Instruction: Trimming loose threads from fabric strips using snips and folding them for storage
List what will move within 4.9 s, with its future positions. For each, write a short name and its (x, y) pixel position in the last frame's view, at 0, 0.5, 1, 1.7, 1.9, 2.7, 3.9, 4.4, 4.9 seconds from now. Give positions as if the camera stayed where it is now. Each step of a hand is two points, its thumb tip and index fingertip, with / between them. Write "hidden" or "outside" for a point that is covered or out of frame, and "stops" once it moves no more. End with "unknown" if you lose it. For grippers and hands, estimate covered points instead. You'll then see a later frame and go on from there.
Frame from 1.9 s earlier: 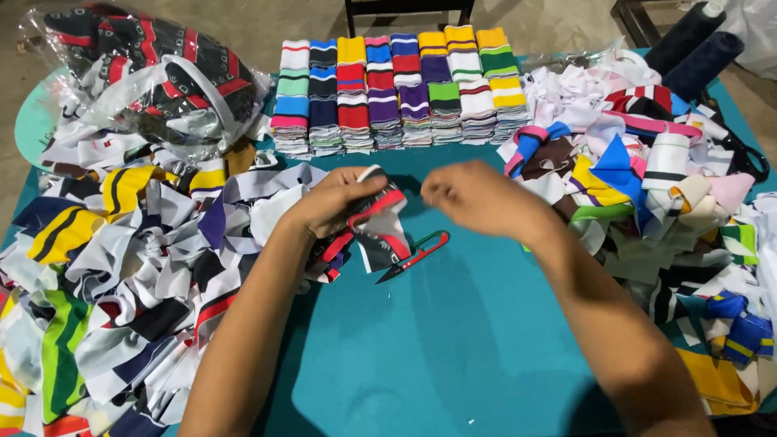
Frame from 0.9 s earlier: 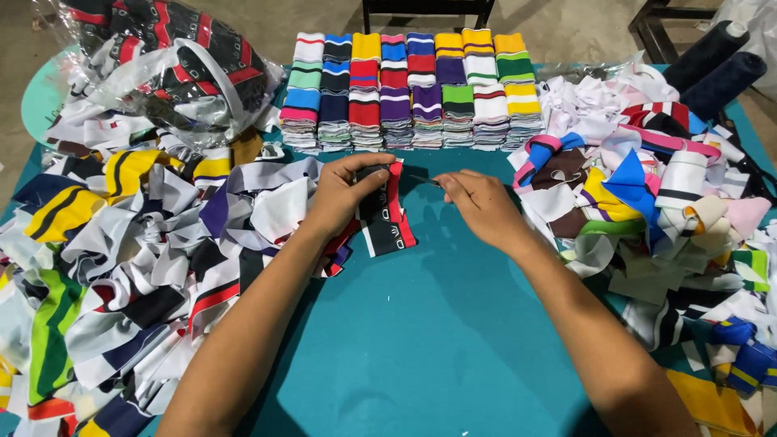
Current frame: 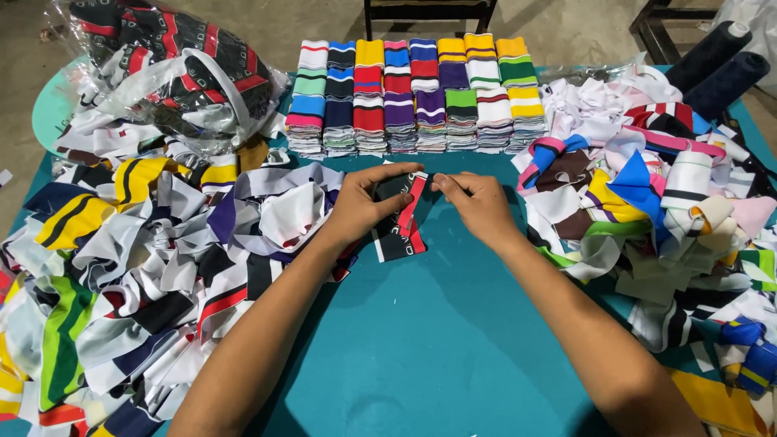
right hand: (439, 171)/(433, 188) (434, 169)/(438, 201) (434, 170)/(441, 204) (443, 168)/(449, 200) (441, 178)/(441, 203) (439, 176)/(434, 195) (442, 176)/(439, 201) (440, 176)/(439, 203) (440, 178)/(435, 195)

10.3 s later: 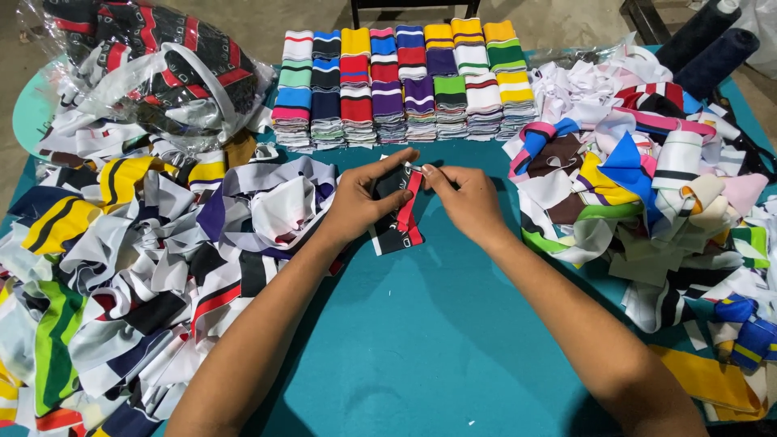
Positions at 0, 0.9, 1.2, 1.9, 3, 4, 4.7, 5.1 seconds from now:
left hand: (417, 199)/(414, 148) (418, 200)/(414, 145) (419, 199)/(414, 145) (420, 201)/(414, 147) (414, 197)/(410, 149) (413, 183)/(410, 136) (417, 192)/(421, 163) (408, 192)/(416, 156)
right hand: (431, 166)/(423, 185) (433, 166)/(429, 191) (432, 166)/(429, 193) (432, 166)/(428, 191) (419, 174)/(434, 198) (425, 187)/(424, 181) (429, 200)/(429, 200) (433, 170)/(440, 200)

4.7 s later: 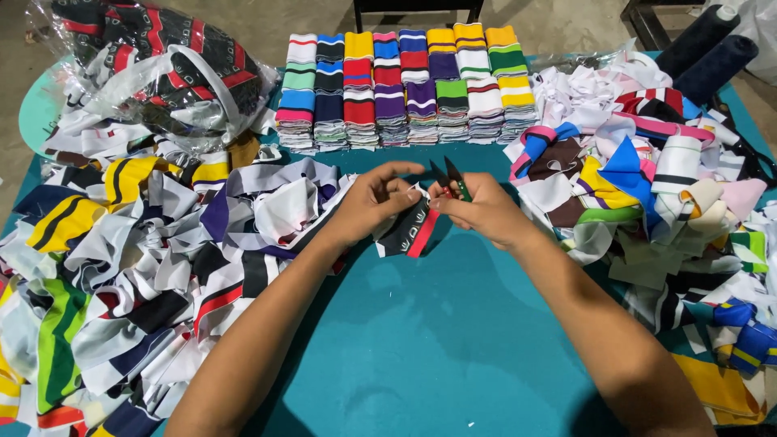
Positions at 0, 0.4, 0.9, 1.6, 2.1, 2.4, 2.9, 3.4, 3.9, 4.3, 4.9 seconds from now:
red and green thread snips: (453, 183) (455, 177) (458, 176) (453, 181) (455, 181) (454, 187) (479, 192) (456, 178) (445, 165) (442, 188) (455, 191)
left hand: (419, 195)/(424, 167) (411, 195)/(418, 160) (411, 195)/(417, 165) (418, 199)/(427, 174) (412, 200)/(423, 188) (412, 203)/(420, 181) (419, 206)/(430, 173) (416, 199)/(422, 158) (412, 182)/(414, 170) stops
right hand: (431, 203)/(431, 203) (435, 173)/(442, 204) (454, 160)/(472, 207) (438, 202)/(439, 204) (442, 188)/(445, 204) (456, 188)/(457, 203) (451, 192)/(452, 199) (430, 199)/(428, 192) (453, 154)/(444, 193) (450, 183)/(450, 206) (438, 180)/(459, 218)

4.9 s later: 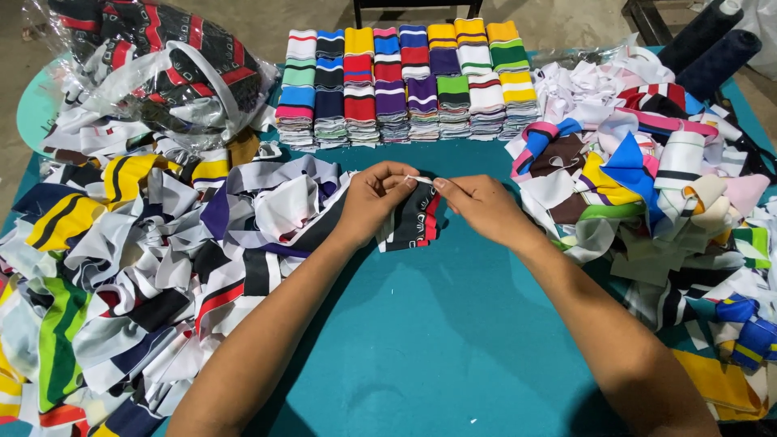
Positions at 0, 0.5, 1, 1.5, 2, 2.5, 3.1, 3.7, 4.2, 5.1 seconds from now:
left hand: (414, 183)/(416, 171) (423, 196)/(422, 166) (425, 203)/(424, 169) (425, 205)/(426, 168) (427, 207)/(427, 167) (426, 206)/(428, 166) (426, 207)/(428, 167) (428, 207)/(428, 165) (428, 208)/(429, 164) (425, 190)/(423, 180)

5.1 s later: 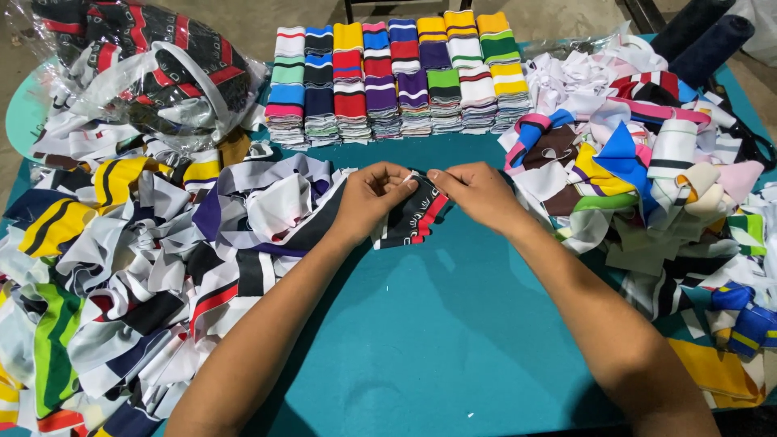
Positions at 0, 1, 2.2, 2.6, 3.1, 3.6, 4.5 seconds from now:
red and green thread snips: (455, 178) (446, 181) (445, 171) (465, 153) (454, 171) (494, 138) (449, 188)
black, red and white lettered fabric strip: (408, 215) (406, 215) (405, 218) (406, 218) (402, 210) (387, 190) (362, 168)
left hand: (418, 186)/(415, 175) (413, 186)/(412, 175) (418, 188)/(422, 169) (416, 186)/(420, 164) (414, 172)/(415, 146) (442, 190)/(480, 203) (342, 106)/(392, 108)
right hand: (435, 176)/(457, 204) (426, 174)/(450, 206) (426, 179)/(421, 180) (437, 165)/(445, 163) (429, 196)/(439, 191) (453, 140)/(481, 161) (409, 214)/(410, 210)

